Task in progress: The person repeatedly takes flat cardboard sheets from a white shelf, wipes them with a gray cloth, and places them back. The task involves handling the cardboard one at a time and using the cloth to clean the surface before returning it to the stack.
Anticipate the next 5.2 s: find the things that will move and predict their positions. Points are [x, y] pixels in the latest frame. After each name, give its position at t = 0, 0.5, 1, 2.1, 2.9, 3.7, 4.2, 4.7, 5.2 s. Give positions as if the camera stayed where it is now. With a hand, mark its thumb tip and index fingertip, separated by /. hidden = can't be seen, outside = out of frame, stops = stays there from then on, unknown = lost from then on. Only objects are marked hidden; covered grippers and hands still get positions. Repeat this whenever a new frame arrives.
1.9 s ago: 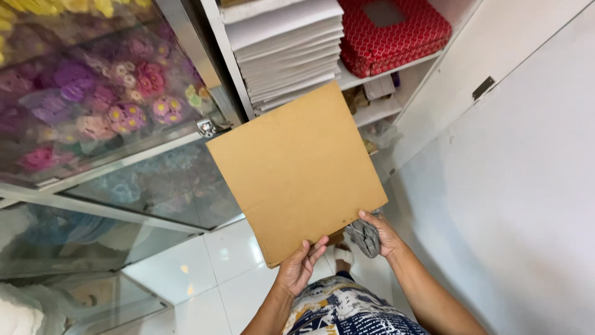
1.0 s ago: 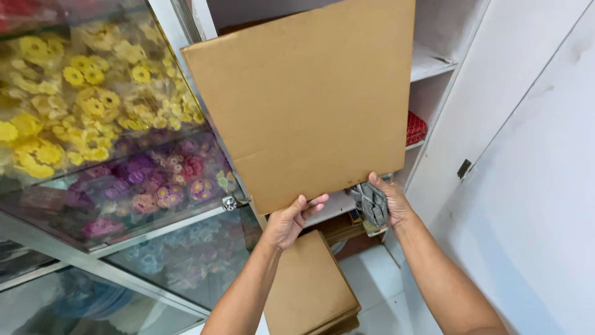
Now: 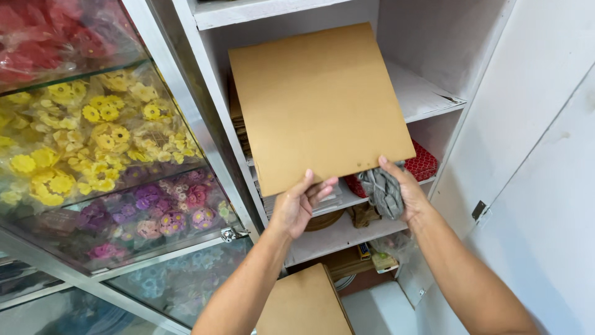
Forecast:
square tan cardboard sheet: [318, 107] [299, 75] [297, 77] [292, 81] hidden hidden hidden hidden hidden
square tan cardboard sheet: [302, 307] [302, 307] [302, 307] [302, 307] [302, 307] [302, 307] [268, 266] [262, 264] [263, 269]
crumpled gray cloth: [383, 191] [366, 137] [360, 119] [377, 118] [342, 206] [333, 329] outside stops
left hand: [310, 174]/[317, 171] [285, 115]/[289, 120] [275, 88]/[291, 107] [275, 97]/[292, 115] [290, 151]/[303, 151] outside outside outside outside
right hand: [380, 166]/[374, 167] [360, 106]/[359, 114] [343, 82]/[359, 99] [369, 88]/[364, 97] [328, 188]/[327, 194] [324, 316]/[334, 314] outside/[335, 334] stops

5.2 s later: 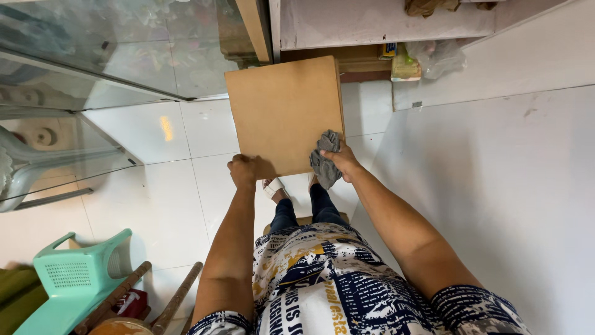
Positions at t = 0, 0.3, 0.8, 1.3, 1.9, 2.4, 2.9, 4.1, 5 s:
square tan cardboard sheet: [284, 117] [284, 117] [285, 116] [301, 119] [309, 126] [317, 147] [326, 151] [325, 163] [321, 147]
crumpled gray cloth: [325, 159] [326, 159] [332, 157] [325, 132] [328, 133] [334, 115] [259, 166] [325, 97] [311, 146]
left hand: [258, 158]/[243, 157] [250, 156]/[241, 158] [243, 148]/[239, 149] [291, 143]/[286, 142] [295, 170]/[289, 154] [288, 195]/[286, 174] [287, 193]/[289, 176] [283, 212]/[286, 187] [279, 198]/[278, 174]
right hand: [319, 150]/[329, 142] [321, 151]/[328, 144] [325, 149]/[334, 140] [315, 131]/[335, 116] [323, 146]/[329, 121] [338, 137]/[330, 100] [272, 188]/[248, 161] [328, 130]/[320, 90] [318, 174]/[308, 135]

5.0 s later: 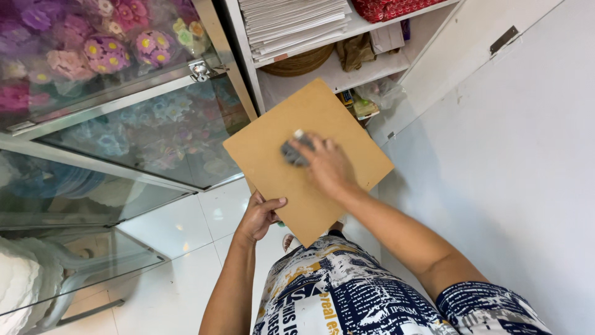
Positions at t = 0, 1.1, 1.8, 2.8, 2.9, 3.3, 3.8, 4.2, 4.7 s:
square tan cardboard sheet: [309, 160] [291, 154] [291, 151] [309, 167] [312, 166] [326, 163] [306, 164] [311, 152] [303, 154]
crumpled gray cloth: [297, 150] [338, 145] [317, 180] [332, 116] [337, 105] [272, 148] [328, 94] [279, 158] [318, 118]
left hand: [287, 201]/[281, 185] [274, 192]/[269, 176] [275, 191]/[268, 175] [290, 206]/[288, 189] [293, 207]/[291, 190] [302, 199]/[300, 184] [285, 200]/[282, 183] [289, 190]/[285, 175] [283, 193]/[279, 174]
right hand: [308, 169]/[292, 142] [341, 161]/[335, 139] [331, 195]/[310, 172] [334, 133]/[331, 108] [338, 121]/[338, 97] [286, 166]/[269, 140] [329, 110]/[328, 85] [295, 176]/[273, 148] [321, 137]/[315, 110]

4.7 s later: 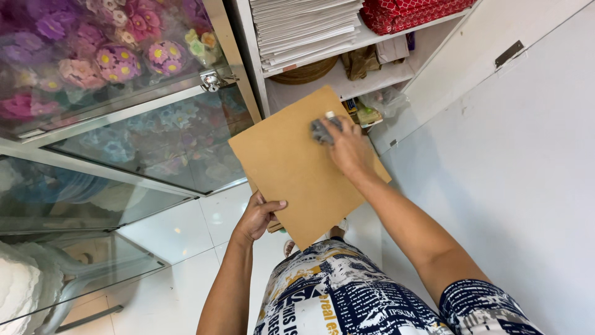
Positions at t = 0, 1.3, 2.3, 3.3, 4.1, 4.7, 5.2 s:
square tan cardboard sheet: [310, 165] [301, 165] [290, 167] [303, 148] outside outside outside
crumpled gray cloth: [324, 128] [326, 160] [366, 199] [354, 213] [413, 125] [466, 59] outside
left hand: [289, 203]/[285, 185] [280, 195]/[276, 181] [270, 202]/[264, 188] [302, 208]/[306, 210] [330, 105]/[336, 94] [355, 33]/[356, 13] outside
right hand: [328, 147]/[322, 121] [331, 176]/[325, 153] [361, 182]/[369, 186] [352, 184]/[345, 190] [429, 67]/[414, 54] outside outside

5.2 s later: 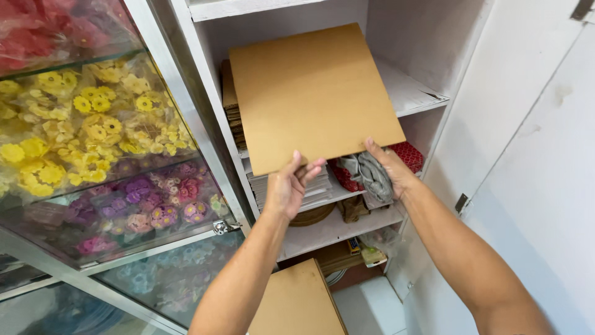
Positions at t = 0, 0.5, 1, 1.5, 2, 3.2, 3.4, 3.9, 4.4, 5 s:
square tan cardboard sheet: [313, 98] [293, 75] [291, 73] [246, 99] hidden hidden hidden hidden hidden hidden
crumpled gray cloth: [372, 177] [356, 129] [350, 111] [351, 117] [335, 213] outside outside outside outside outside
left hand: [298, 157]/[302, 156] [271, 100]/[276, 104] [272, 84]/[283, 102] [269, 90]/[282, 107] [298, 176]/[306, 180] outside outside outside outside outside
right hand: [365, 145]/[358, 152] [348, 107]/[342, 116] [341, 85]/[336, 98] [343, 89]/[328, 102] [325, 196]/[318, 198] outside outside [332, 330]/outside [336, 318]/[349, 327] [336, 321]/[349, 327]

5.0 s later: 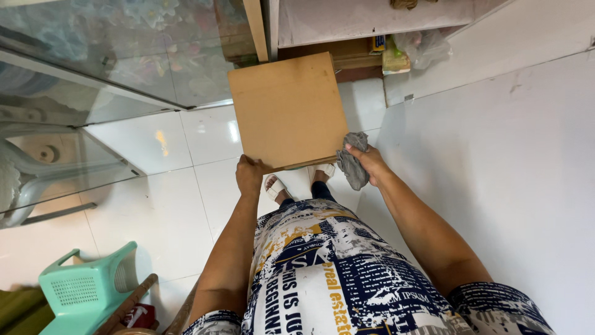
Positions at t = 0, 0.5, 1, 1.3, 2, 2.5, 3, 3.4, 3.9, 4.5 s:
square tan cardboard sheet: [288, 112] [290, 111] [293, 103] [293, 99] [286, 108] [285, 114] [286, 113] stops
crumpled gray cloth: [353, 160] [356, 157] [377, 139] [370, 126] [349, 160] [347, 162] [349, 161] [348, 163] [351, 165] [353, 165]
left hand: [257, 161]/[251, 160] [248, 150]/[244, 154] [264, 128]/[257, 122] [266, 125]/[260, 120] [259, 154]/[243, 140] [255, 158]/[236, 145] [254, 150]/[236, 141] [252, 150]/[236, 143] [255, 159]/[243, 155] [253, 159]/[243, 154]
right hand: [344, 143]/[352, 147] [348, 141]/[358, 142] [356, 127]/[370, 125] [348, 114]/[363, 111] [341, 146]/[356, 150] [336, 150]/[347, 149] [338, 149]/[348, 146] [337, 153]/[347, 148] [338, 155]/[350, 148] [342, 156]/[353, 147]

